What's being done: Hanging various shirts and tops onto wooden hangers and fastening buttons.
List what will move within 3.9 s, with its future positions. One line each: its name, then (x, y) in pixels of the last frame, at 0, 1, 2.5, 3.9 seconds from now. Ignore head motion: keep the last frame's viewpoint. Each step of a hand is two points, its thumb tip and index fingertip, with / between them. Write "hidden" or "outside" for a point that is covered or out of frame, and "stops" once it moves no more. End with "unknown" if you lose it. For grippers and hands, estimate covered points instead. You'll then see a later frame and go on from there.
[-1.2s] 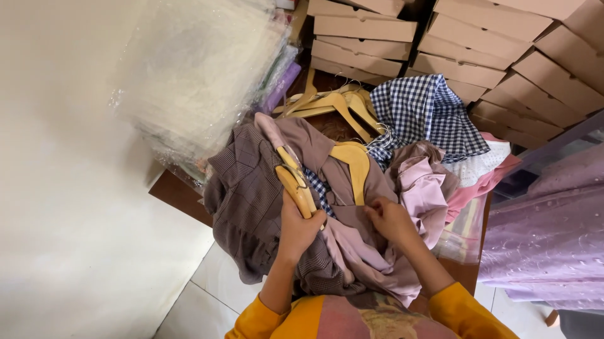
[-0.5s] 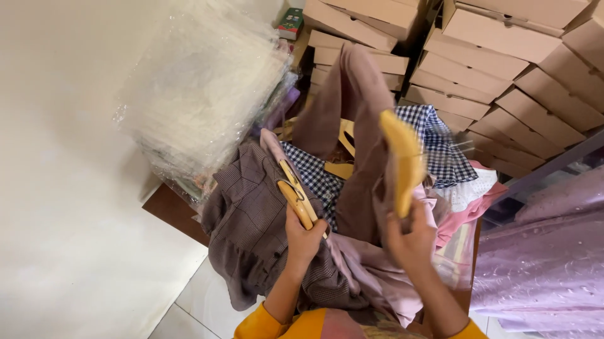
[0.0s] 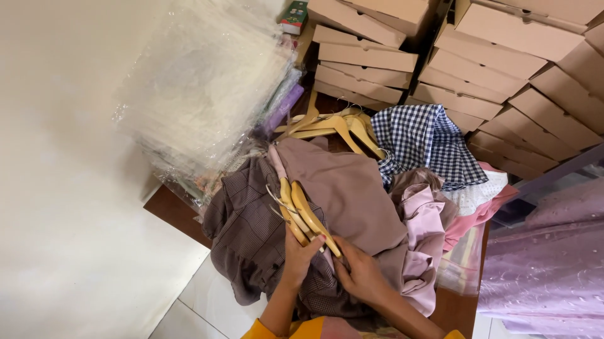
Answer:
bunch of brown plaid and pink tops on hangers: (262, 224) (243, 223) (252, 228) (170, 282)
mauve-brown top on wooden hanger: (342, 200) (320, 225) (350, 258) outside
navy gingham top on wooden hanger: (415, 146) (415, 146) (365, 175) (319, 242)
left hand: (318, 235)/(307, 214) (310, 235)/(292, 222) (317, 231)/(289, 206) outside
right hand: (337, 258)/(336, 233) (333, 278)/(319, 265) (331, 222)/(333, 199) (402, 266)/(419, 244)

